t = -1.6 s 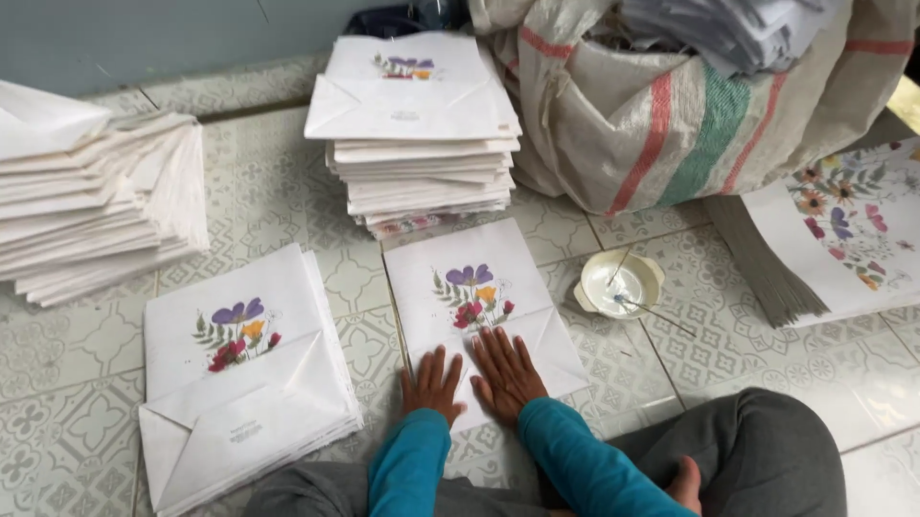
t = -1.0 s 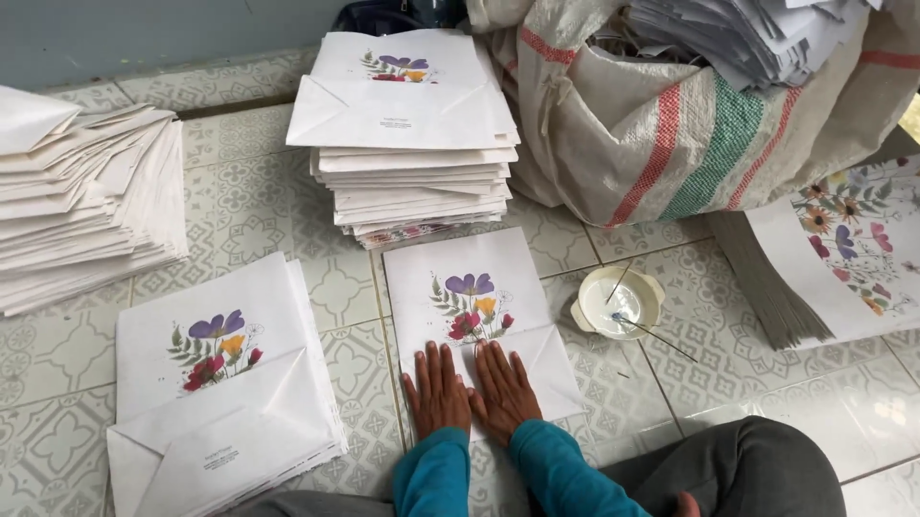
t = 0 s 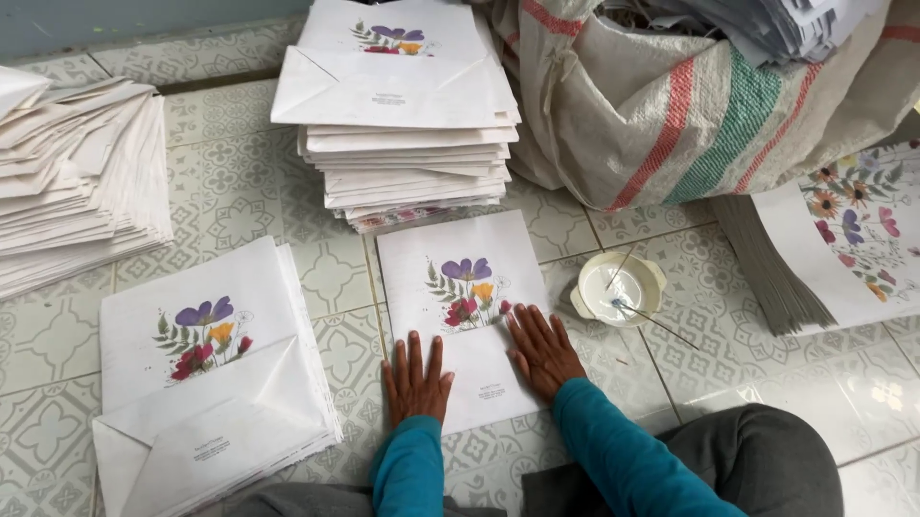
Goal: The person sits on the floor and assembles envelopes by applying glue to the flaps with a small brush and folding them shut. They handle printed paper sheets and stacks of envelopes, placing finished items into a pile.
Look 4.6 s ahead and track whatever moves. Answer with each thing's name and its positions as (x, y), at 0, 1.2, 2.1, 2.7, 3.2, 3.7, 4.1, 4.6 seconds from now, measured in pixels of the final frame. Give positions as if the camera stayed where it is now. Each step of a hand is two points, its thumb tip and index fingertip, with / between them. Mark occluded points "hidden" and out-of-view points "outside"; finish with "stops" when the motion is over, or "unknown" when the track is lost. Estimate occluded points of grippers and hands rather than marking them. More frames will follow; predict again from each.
white floral paper bag: (466, 319) (460, 372) (380, 33) (387, 71) stops
white floral paper bag: (207, 373) (207, 373) (207, 373) (207, 373) (217, 368) (245, 375) (437, 339) (457, 328)
left hand: (451, 372)/(435, 337) (383, 384)/(370, 376) (316, 148)/(283, 100) (267, 262)/(229, 226) (135, 492)/(116, 487) outside/(130, 498) (379, 448)/(369, 424) (427, 397)/(424, 422)
right hand: (513, 351)/(511, 314) (542, 356)/(568, 317) (483, 53)/outside (478, 146)/(489, 109) (314, 398)/(320, 344) (369, 395)/(370, 332) (540, 412)/(546, 343) (545, 381)/(545, 345)

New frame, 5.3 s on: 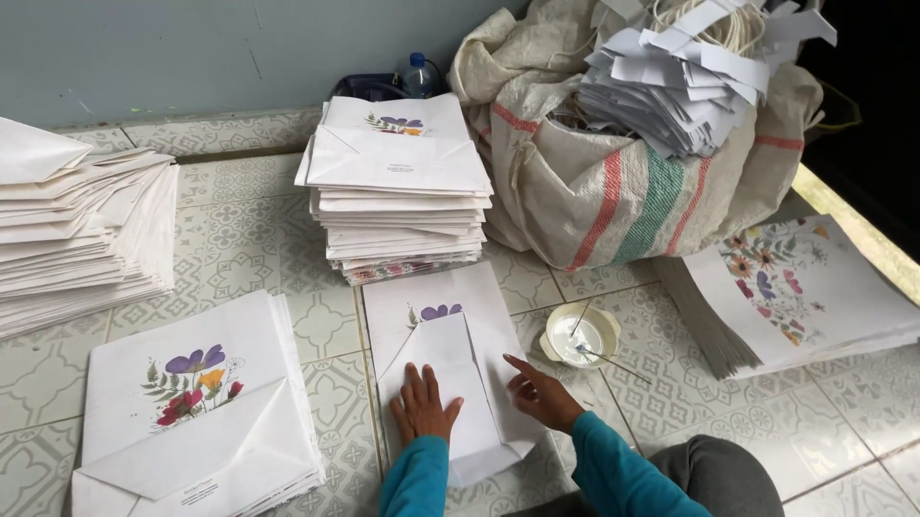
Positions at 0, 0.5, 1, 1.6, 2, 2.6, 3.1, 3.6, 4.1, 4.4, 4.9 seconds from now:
white floral paper bag: (448, 366) (436, 365) (427, 363) (426, 369) (447, 373) (476, 364) (464, 365) stops
thin glue brush with blue tip: (612, 363) (612, 363) (612, 363) (612, 363) (612, 363) (602, 362) (592, 388) (595, 391) (594, 397) (608, 382) (611, 377)
left hand: (462, 396)/(424, 364) (460, 399)/(425, 363) (462, 397)/(424, 362) (461, 398)/(423, 364) (456, 399)/(443, 372) stops
right hand: (521, 402)/(505, 357) (506, 350)/(482, 324) (504, 349)/(497, 337) (517, 372)/(517, 364) (643, 371)/(669, 363) (599, 364)/(595, 348) (600, 403)/(586, 386) (600, 404)/(588, 387) (600, 407)/(587, 393) (613, 395)/(607, 379) (626, 389)/(622, 377)

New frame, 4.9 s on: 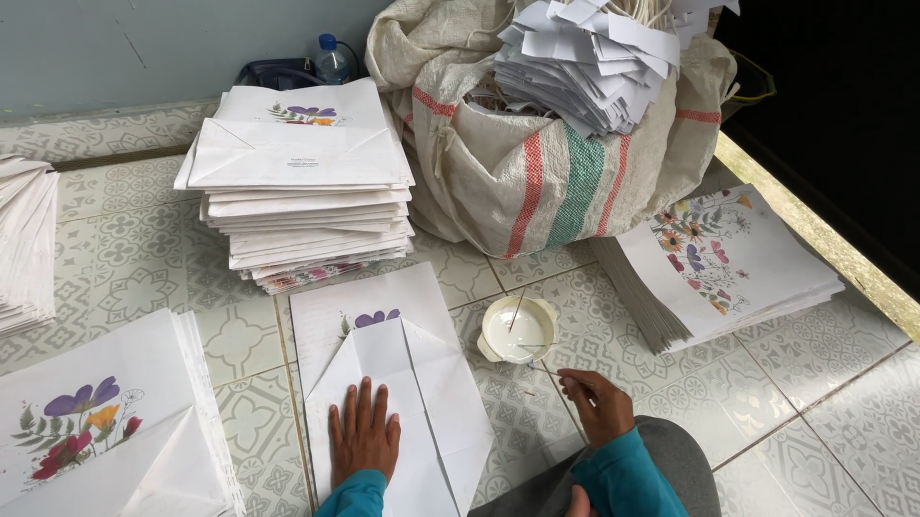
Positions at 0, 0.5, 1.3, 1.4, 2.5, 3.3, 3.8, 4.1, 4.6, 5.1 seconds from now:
thin glue brush with blue tip: (555, 373) (536, 368) (465, 344) (455, 334) (348, 369) (364, 350) (365, 350) (421, 314) (461, 335) (432, 323)
right hand: (568, 386)/(563, 373) (548, 376)/(544, 368) (462, 343)/(464, 339) (451, 337)/(453, 332) (357, 375)/(351, 367) (367, 361)/(357, 353) (375, 359)/(364, 350) (427, 310)/(428, 310) (459, 336)/(457, 332) (433, 324)/(429, 321)

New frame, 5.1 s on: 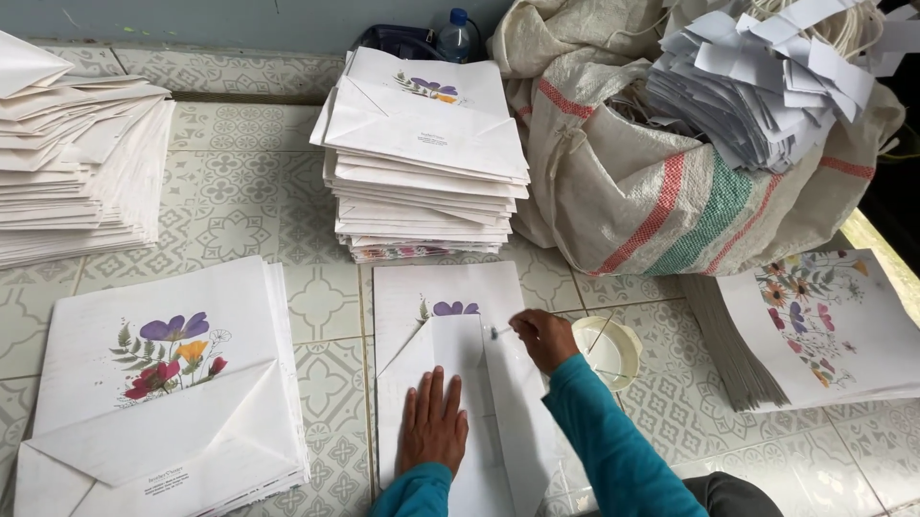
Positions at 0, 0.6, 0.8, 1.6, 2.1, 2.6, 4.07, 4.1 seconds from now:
thin glue brush with blue tip: (516, 326) (576, 457) (572, 461) (577, 461) (583, 449) (576, 459) outside outside
left hand: (463, 413)/(454, 375) (457, 420)/(450, 376) (446, 474)/(443, 394) stops
right hand: (519, 328)/(514, 323) (595, 445)/(588, 446) (587, 450)/(583, 447) (590, 452)/(588, 451) (597, 444)/(594, 447) (588, 451)/(586, 450) outside outside

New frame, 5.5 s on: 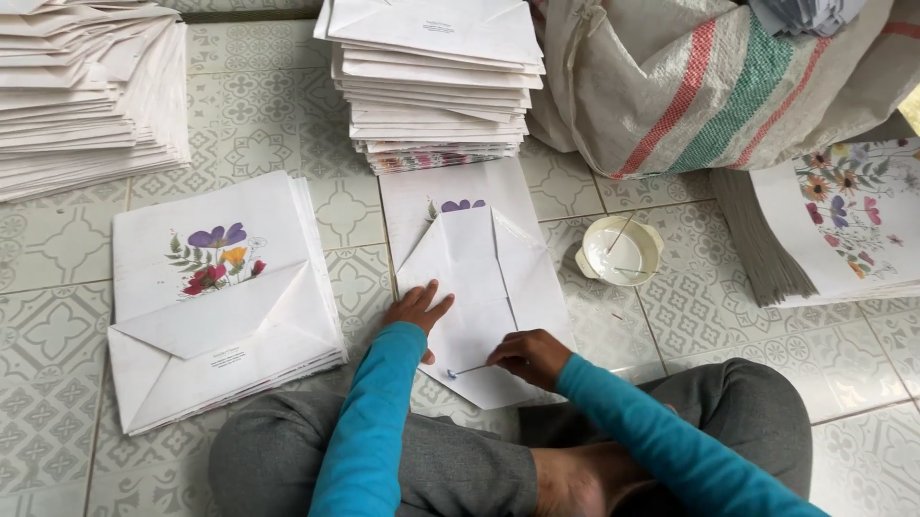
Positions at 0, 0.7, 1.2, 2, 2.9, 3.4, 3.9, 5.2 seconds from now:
white floral paper bag: (473, 277) (472, 278) (474, 276) (471, 276) (476, 258) (475, 237) (471, 244) (470, 246)
thin glue brush with blue tip: (479, 368) (464, 359) (500, 384) (628, 281) (644, 280) stops
left hand: (429, 360)/(450, 297) (422, 343)/(448, 299) (422, 340)/(450, 299) (427, 321)/(439, 295) (416, 314)/(435, 295) (460, 300)/(456, 263) stops
right hand: (500, 359)/(489, 363) (482, 349)/(472, 352) (518, 369)/(507, 373) (630, 292)/(616, 282) (502, 365)/(492, 320) (477, 301)/(483, 261) (483, 276)/(500, 239) (513, 271)/(526, 241)

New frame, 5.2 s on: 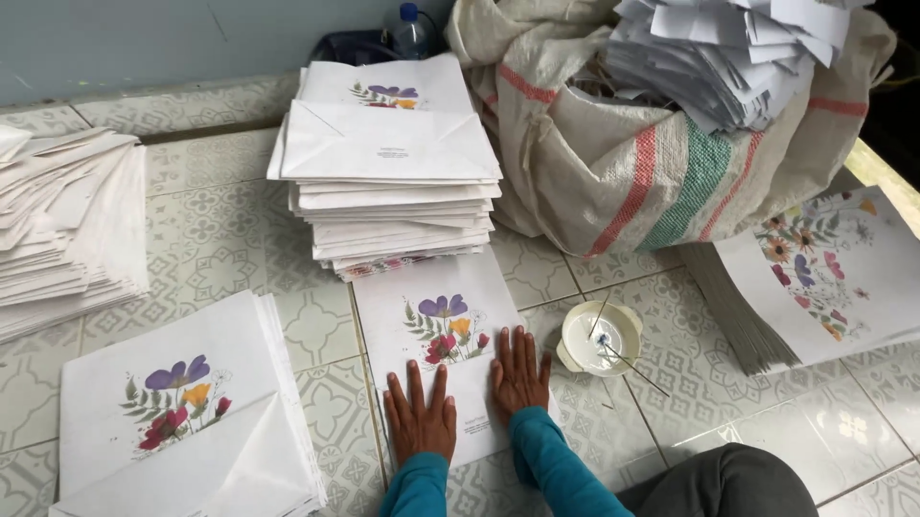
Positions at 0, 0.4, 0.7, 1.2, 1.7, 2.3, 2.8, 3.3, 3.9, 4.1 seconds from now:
white floral paper bag: (448, 352) (445, 347) (445, 349) (451, 369) (440, 395) (378, 148) (384, 131) stops
white floral paper bag: (181, 422) (181, 422) (181, 422) (181, 422) (181, 422) (181, 422) (207, 405) (252, 413) (448, 365) (447, 369)
left hand: (450, 398)/(439, 363) (449, 395)/(437, 360) (449, 398)/(437, 363) (403, 413)/(378, 406) (354, 483)/(336, 464) (267, 319)/(250, 290) outside outside (422, 455)/(411, 458) (432, 478)/(411, 475)
right hand: (497, 362)/(507, 328) (489, 340)/(503, 307) (493, 331)/(509, 304) (524, 410)/(551, 355) (533, 434)/(554, 384) (483, 179)/(503, 149) (379, 410)/(376, 381) (359, 438)/(361, 387) (539, 426)/(529, 425) (535, 436)/(518, 369)

